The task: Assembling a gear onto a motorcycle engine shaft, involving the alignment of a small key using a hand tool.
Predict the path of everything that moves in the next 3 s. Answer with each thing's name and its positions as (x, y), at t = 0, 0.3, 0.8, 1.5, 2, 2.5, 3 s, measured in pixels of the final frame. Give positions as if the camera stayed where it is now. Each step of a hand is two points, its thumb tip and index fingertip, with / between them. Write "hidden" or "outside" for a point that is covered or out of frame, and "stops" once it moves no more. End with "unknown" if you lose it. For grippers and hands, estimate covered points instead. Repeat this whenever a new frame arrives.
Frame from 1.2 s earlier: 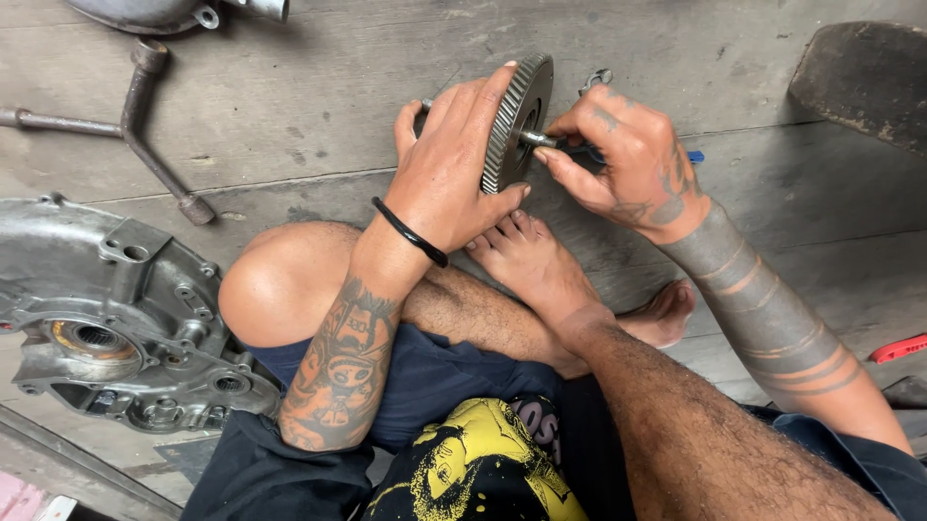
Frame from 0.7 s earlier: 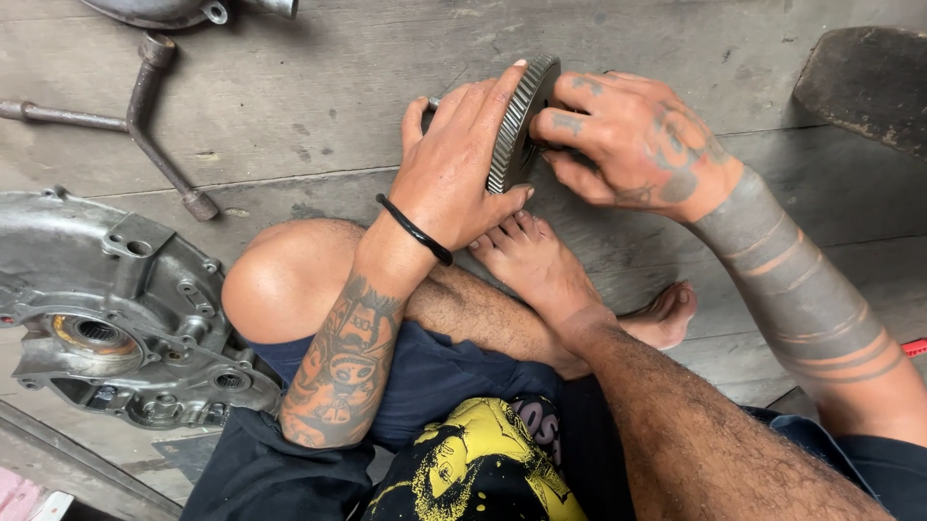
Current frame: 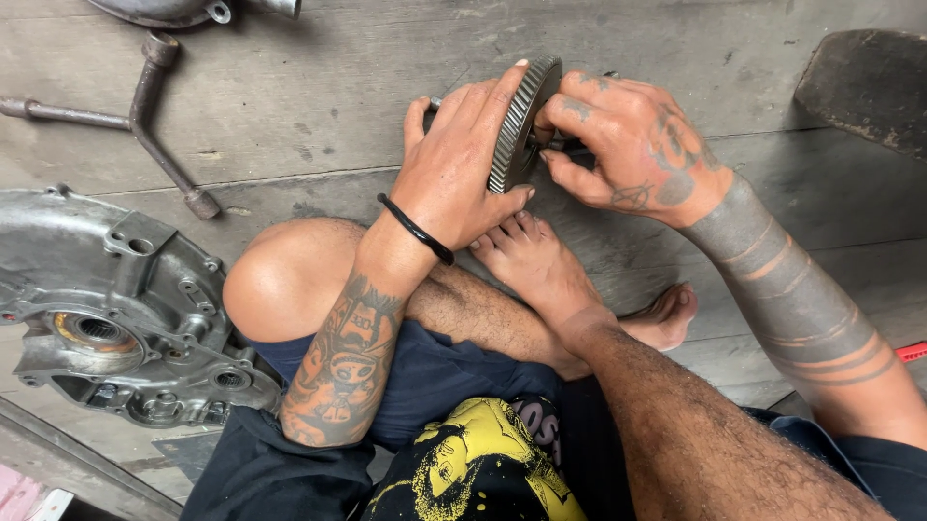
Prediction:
right hand: (553, 156)/(551, 130) (554, 160)/(571, 148) (564, 158)/(558, 134) (556, 154)/(558, 138) (559, 162)/(563, 128) (556, 159)/(556, 133) (557, 156)/(554, 138)

